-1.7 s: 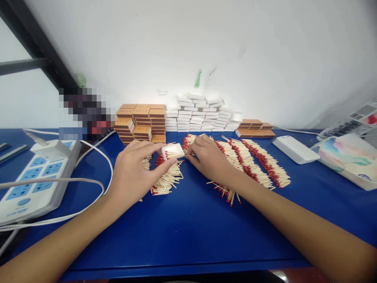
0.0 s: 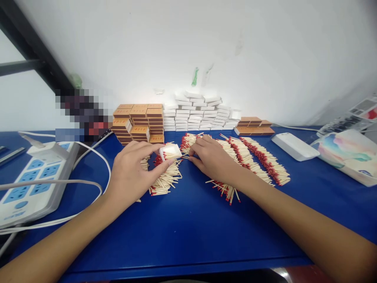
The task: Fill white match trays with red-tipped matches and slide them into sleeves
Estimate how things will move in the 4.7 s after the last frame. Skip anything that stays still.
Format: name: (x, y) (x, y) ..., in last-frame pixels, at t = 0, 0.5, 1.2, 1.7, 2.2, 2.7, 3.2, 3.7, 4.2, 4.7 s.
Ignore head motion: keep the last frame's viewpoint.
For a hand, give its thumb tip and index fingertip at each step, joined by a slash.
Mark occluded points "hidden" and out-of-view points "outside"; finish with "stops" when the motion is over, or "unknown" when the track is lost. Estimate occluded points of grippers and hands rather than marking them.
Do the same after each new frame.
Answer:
white match tray: (170, 152) (170, 153) (173, 156) (169, 151) (170, 152) (170, 152) (170, 151) (174, 158) (176, 160) (170, 151)
left hand: (173, 159)/(167, 148) (173, 160)/(167, 148) (175, 163)/(170, 150) (171, 159)/(165, 148) (172, 159)/(167, 147) (172, 159)/(166, 147) (171, 159)/(166, 147) (175, 165)/(170, 150) (177, 167)/(173, 153) (172, 159)/(166, 148)
right hand: (190, 156)/(192, 158) (195, 150)/(197, 156) (188, 151)/(188, 156) (185, 156)/(188, 157) (188, 151)/(188, 155) (187, 153)/(188, 156) (189, 155)/(192, 158) (187, 150)/(187, 154) (183, 153)/(183, 159) (189, 156)/(192, 158)

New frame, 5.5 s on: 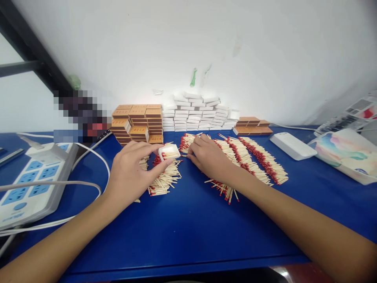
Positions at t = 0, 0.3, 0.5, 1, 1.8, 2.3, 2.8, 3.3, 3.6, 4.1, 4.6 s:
white match tray: (169, 152) (171, 155) (173, 158) (171, 152) (169, 151) (169, 152) (170, 155) (177, 161) (172, 155) stops
left hand: (171, 160)/(165, 148) (173, 161)/(167, 149) (177, 165)/(171, 151) (172, 160)/(166, 149) (171, 159)/(165, 148) (171, 159)/(165, 148) (173, 162)/(166, 150) (177, 170)/(175, 153) (174, 163)/(168, 149) stops
right hand: (189, 153)/(191, 155) (188, 147)/(189, 150) (181, 153)/(183, 157) (189, 147)/(188, 153) (190, 154)/(190, 158) (191, 154)/(193, 158) (193, 146)/(194, 151) (185, 153)/(184, 160) (192, 146)/(193, 151) (189, 158)/(193, 163) (192, 156)/(195, 159)

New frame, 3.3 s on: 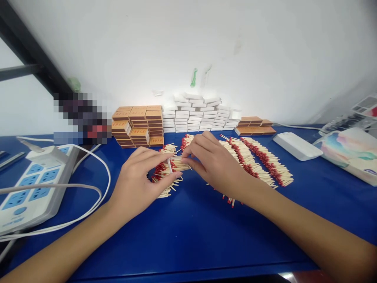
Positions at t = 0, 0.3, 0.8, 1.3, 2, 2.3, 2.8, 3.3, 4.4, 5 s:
white match tray: (178, 164) (173, 157) (173, 157) (172, 157) (176, 162) (168, 152) (169, 153) (169, 154) (174, 158) (175, 159)
left hand: (179, 173)/(176, 155) (175, 165)/(169, 152) (173, 164)/(169, 150) (174, 164)/(166, 151) (177, 170)/(173, 155) (169, 160)/(162, 149) (171, 161)/(165, 151) (171, 161)/(165, 150) (174, 165)/(171, 151) (176, 167)/(170, 152)
right hand: (186, 155)/(186, 162) (194, 148)/(195, 153) (190, 160)/(194, 165) (193, 158)/(196, 161) (184, 156)/(185, 160) (192, 150)/(191, 153) (189, 155)/(189, 154) (190, 156)/(193, 158) (195, 152)/(198, 152) (193, 152)/(196, 154)

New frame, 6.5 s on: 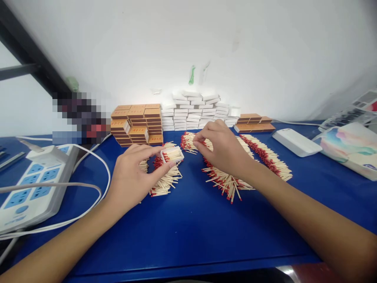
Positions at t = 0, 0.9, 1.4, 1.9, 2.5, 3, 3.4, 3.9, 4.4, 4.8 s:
white match tray: (172, 155) (172, 156) (172, 156) (176, 162) (172, 155) (173, 156) (172, 157) (177, 161) (172, 155) (172, 155)
left hand: (174, 163)/(168, 151) (173, 163)/(167, 150) (174, 163)/(168, 151) (178, 170)/(173, 154) (173, 162)/(167, 150) (174, 163)/(169, 150) (174, 164)/(167, 151) (178, 167)/(173, 154) (172, 162)/(166, 151) (173, 162)/(168, 151)
right hand: (196, 142)/(195, 147) (192, 155)/(195, 158) (195, 149)/(197, 152) (182, 156)/(185, 161) (193, 160)/(197, 164) (186, 155)/(189, 155) (188, 149)/(192, 151) (184, 151)/(185, 155) (196, 149)/(199, 152) (195, 149)/(197, 153)

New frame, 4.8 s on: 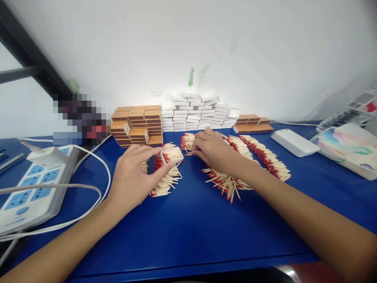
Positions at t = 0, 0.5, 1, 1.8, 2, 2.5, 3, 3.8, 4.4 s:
white match tray: (172, 156) (172, 156) (172, 156) (177, 162) (177, 163) (171, 155) stops
pinch of red-tipped matches: hidden (190, 155) (188, 157) (177, 159) (177, 162) hidden hidden hidden hidden
left hand: (173, 162)/(168, 151) (173, 162)/(168, 151) (173, 162)/(168, 151) (179, 170)/(174, 154) (179, 171)/(175, 154) (173, 161)/(166, 150) stops
right hand: (194, 150)/(197, 154) (196, 152)/(196, 154) (192, 153)/(194, 156) (184, 155)/(185, 158) (183, 156)/(184, 159) (195, 149)/(188, 150) (194, 152)/(197, 154) (194, 152)/(196, 153) (194, 155)/(196, 156)

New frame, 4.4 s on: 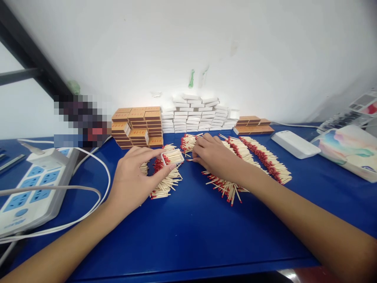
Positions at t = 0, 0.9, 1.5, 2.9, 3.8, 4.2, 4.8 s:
left hand: (174, 164)/(168, 153) (177, 169)/(172, 155) (169, 159)/(162, 148) (170, 161)/(164, 150) (178, 172)/(173, 156) (176, 168)/(171, 154) (171, 161)/(165, 150)
right hand: (194, 156)/(197, 157) (187, 160)/(185, 164) (192, 150)/(194, 153) (192, 153)/(195, 155) (183, 159)/(187, 163) (191, 150)/(191, 154) (193, 153)/(193, 155)

